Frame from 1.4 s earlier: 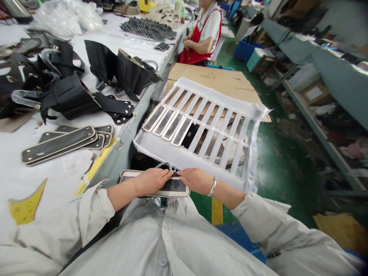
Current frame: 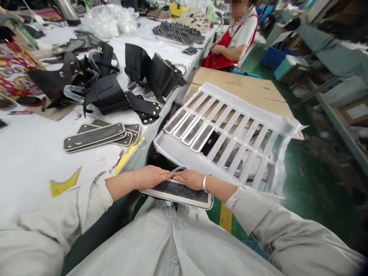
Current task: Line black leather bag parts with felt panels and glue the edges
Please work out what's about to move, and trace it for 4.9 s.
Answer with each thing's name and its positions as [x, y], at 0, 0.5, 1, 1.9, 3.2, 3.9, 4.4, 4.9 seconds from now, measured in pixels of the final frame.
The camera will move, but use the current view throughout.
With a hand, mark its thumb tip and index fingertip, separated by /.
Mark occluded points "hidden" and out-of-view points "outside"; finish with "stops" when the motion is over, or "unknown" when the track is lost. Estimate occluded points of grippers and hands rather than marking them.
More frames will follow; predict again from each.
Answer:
right hand: [174, 178]/[169, 177] [163, 174]/[159, 173] [179, 178]/[172, 177] [209, 211]/[206, 210] [207, 212]/[202, 209] [205, 204]/[203, 209] [202, 209]/[196, 198] [191, 215]/[188, 200]

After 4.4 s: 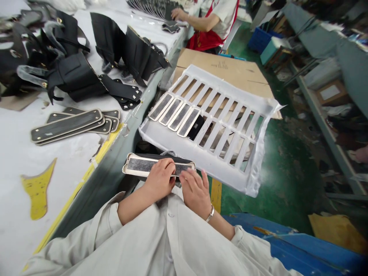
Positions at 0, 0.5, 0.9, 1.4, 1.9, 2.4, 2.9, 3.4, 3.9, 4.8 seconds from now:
left hand: [173, 176]/[175, 173] [159, 176]/[157, 179] [153, 176]/[151, 175] [143, 171]/[141, 173] [126, 169]/[125, 156] [125, 165]/[124, 155] [134, 168]/[129, 152] [166, 184]/[168, 171] [185, 190]/[191, 177] [185, 180]/[189, 173]
right hand: [184, 182]/[178, 173] [176, 190]/[172, 176] [163, 188]/[162, 174] [153, 182]/[151, 168] [139, 180]/[135, 166] [134, 180]/[129, 163] [149, 188]/[146, 164] [196, 175]/[200, 177] [195, 172]/[203, 183] [193, 167]/[196, 175]

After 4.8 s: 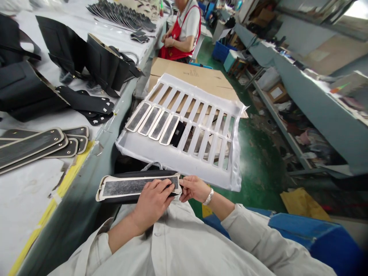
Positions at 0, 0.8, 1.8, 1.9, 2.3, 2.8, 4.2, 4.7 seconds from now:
black leather bag with grey felt base panel: [140, 187] [143, 188] [144, 185] stops
left hand: [171, 196]/[174, 187] [99, 186]/[98, 191] [98, 183]/[91, 196] [100, 185]/[96, 194] [92, 178]/[94, 193] [104, 182]/[97, 195] [109, 184]/[98, 193] [102, 184]/[97, 195]

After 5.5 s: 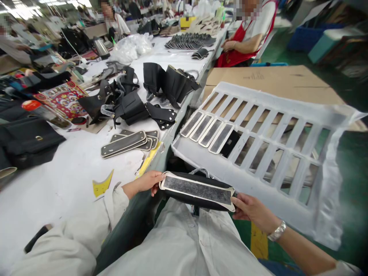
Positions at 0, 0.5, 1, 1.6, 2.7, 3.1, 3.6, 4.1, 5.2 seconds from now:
left hand: [168, 176]/[162, 184] [170, 175]/[164, 184] [169, 176]/[164, 181] [172, 178]/[167, 183] [168, 182]/[161, 182] [169, 184]/[162, 182] [168, 183]/[161, 186] [168, 181]/[161, 184] [168, 179]/[163, 180]
right hand: [228, 197]/[237, 206] [229, 197]/[239, 205] [228, 195]/[238, 204] [230, 196]/[239, 202] [227, 197]/[239, 207] [227, 197]/[238, 205] [231, 198]/[236, 207] [229, 198]/[237, 204] [250, 197]/[251, 204]

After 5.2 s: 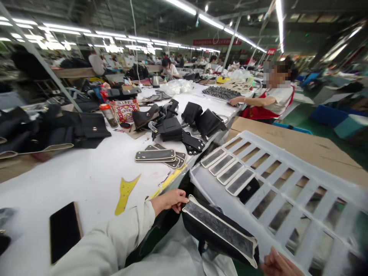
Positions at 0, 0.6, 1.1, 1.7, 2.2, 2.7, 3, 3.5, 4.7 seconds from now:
black leather bag with grey felt base panel: [219, 230] [211, 229] [227, 238] [223, 225] [226, 222] [221, 224] [220, 225] [223, 225] [226, 229]
yellow forked plastic tool: [125, 193] [124, 201] [217, 229] outside [276, 257] [269, 254] [265, 253] [265, 253] outside
left hand: [191, 201]/[183, 200] [128, 226]/[128, 211] [184, 265]/[206, 267] [261, 226]/[258, 237] [260, 221]/[262, 251] [254, 219]/[255, 247] [254, 225]/[256, 250] [259, 231]/[263, 251] [258, 241]/[258, 245]
right hand: [272, 251]/[271, 260] [253, 251]/[250, 264] [208, 233]/[200, 236] [306, 261]/outside [267, 242]/[272, 254] [255, 227]/[259, 242] [258, 230]/[259, 247] [259, 232]/[260, 249] [267, 244]/[277, 274]

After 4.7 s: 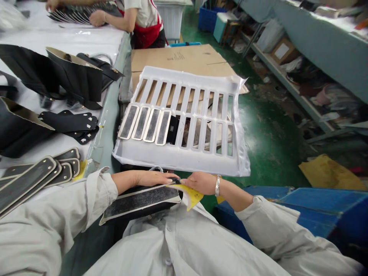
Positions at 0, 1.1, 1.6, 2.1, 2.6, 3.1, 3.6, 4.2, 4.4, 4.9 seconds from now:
black leather bag with grey felt base panel: [144, 201] [147, 201] [146, 203] [157, 206] [142, 204] [143, 203] [139, 205] [137, 205] [140, 201] [141, 200]
yellow forked plastic tool: [197, 193] [192, 166] [192, 167] [190, 163] [211, 217] [197, 209] [194, 209] [193, 204] stops
left hand: [173, 183]/[180, 179] [178, 182]/[179, 185] [173, 184]/[176, 182] [179, 194]/[182, 187] [177, 207]/[174, 175] [173, 201]/[173, 176] [174, 200]/[177, 175] [170, 202]/[176, 178] [167, 208]/[169, 173] [166, 202]/[167, 178]
right hand: [180, 178]/[193, 190] [193, 153]/[181, 170] [188, 151]/[182, 167] [189, 149]/[185, 165] [208, 218]/[204, 213] [191, 209]/[195, 209] [188, 209]/[191, 211] [186, 205]/[191, 210] [187, 204]/[192, 209] [186, 204]/[190, 210]

